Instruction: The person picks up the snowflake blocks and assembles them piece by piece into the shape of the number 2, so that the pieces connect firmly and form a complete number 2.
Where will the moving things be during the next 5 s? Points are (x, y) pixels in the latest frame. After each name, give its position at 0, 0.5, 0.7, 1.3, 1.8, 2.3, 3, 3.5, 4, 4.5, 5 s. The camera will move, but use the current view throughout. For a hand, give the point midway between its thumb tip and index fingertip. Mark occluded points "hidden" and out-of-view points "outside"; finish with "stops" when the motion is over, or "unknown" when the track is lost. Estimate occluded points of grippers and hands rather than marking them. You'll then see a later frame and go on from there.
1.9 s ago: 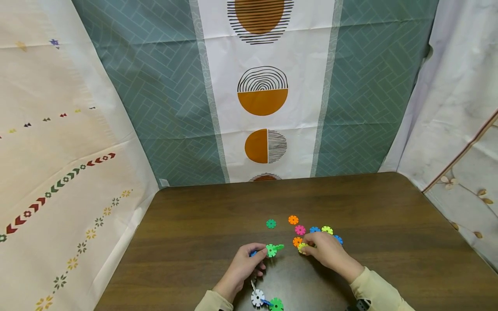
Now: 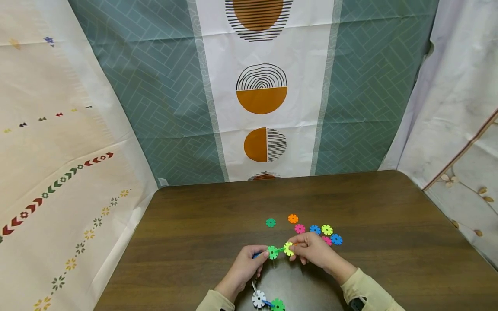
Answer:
multicolored snowflake block chain: (273, 252) (273, 254) (274, 253) (272, 252) (271, 252) (270, 251) (269, 253) (266, 260) stops
yellow snowflake block: (288, 249) (288, 250) (288, 250) (287, 248) (286, 248) (286, 247) (284, 248) (281, 251) stops
orange snowflake block: hidden hidden hidden (297, 241) (299, 241) (296, 243) (294, 244) (290, 248) stops
right hand: (285, 248) (284, 249) (284, 248) (295, 241) (296, 245) (296, 243) (291, 248) (287, 251) stops

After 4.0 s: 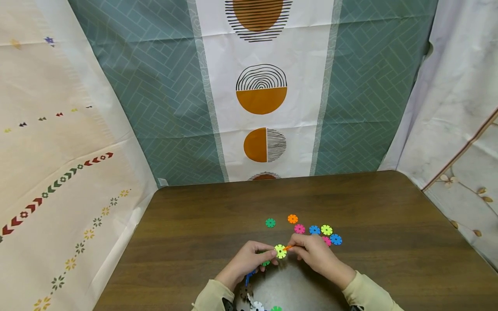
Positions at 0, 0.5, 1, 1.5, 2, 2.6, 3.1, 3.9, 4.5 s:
pink snowflake block: (300, 229) (300, 229) (300, 229) (298, 229) (298, 229) (301, 232) (295, 241) (292, 248) (290, 250)
right hand: (287, 251) (285, 252) (287, 251) (296, 234) (295, 230) (297, 234) (291, 240) (288, 248) (286, 250)

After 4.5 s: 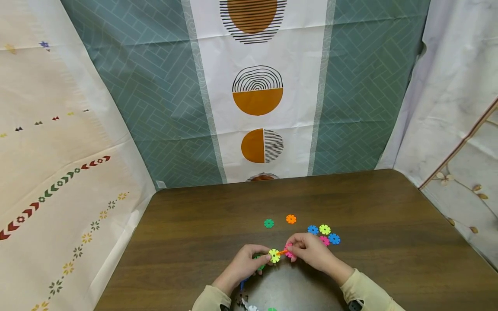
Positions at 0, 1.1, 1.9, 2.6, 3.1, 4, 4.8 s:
multicolored snowflake block chain: (261, 265) (259, 240) (256, 234) (262, 232) stops
yellow snowflake block: (274, 256) (273, 241) (270, 245) stops
orange snowflake block: (282, 252) (283, 243) (277, 251) (275, 254) stops
pink snowflake block: (289, 251) (291, 247) (283, 258) (280, 261) stops
blue snowflake block: (334, 238) (334, 238) (334, 238) (334, 238) (335, 237) (337, 238) (308, 243)
left hand: (271, 257) (282, 259) (279, 251) (279, 257) stops
right hand: (285, 250) (287, 244) (282, 259) (290, 257) (326, 237) (335, 240) (306, 243)

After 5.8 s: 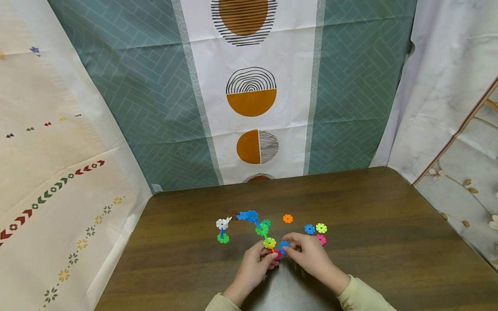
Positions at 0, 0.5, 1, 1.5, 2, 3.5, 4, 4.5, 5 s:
right hand: (280, 247) (277, 245) (275, 241) (274, 248) (274, 250) (275, 253) (276, 251) (301, 242) (306, 242)

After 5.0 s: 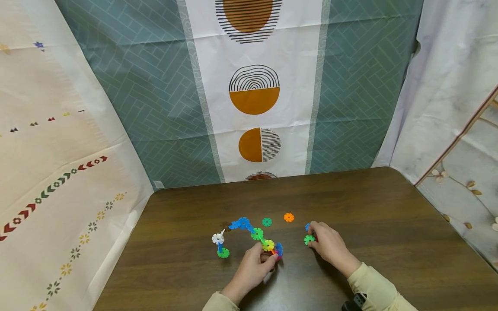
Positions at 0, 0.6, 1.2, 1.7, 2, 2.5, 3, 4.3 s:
light green snowflake block: (309, 240) (289, 242) (284, 244) (283, 246) (281, 247) stops
right hand: (307, 241) (288, 243) (282, 245) (280, 246) stops

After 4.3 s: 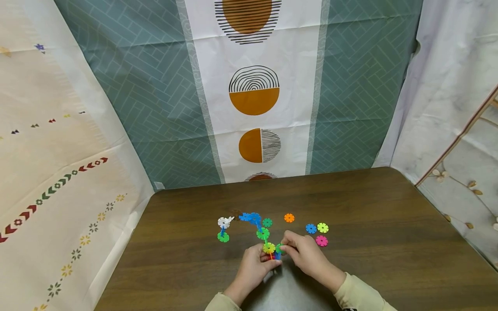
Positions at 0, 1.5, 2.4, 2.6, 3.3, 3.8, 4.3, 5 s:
dark green snowflake block: (268, 222) (267, 222) (273, 227) (276, 228) (284, 231) (287, 237) (287, 240) (285, 242)
right hand: (279, 249) (265, 223) (268, 230) (271, 228) (283, 231) (284, 235) (282, 239) (282, 243)

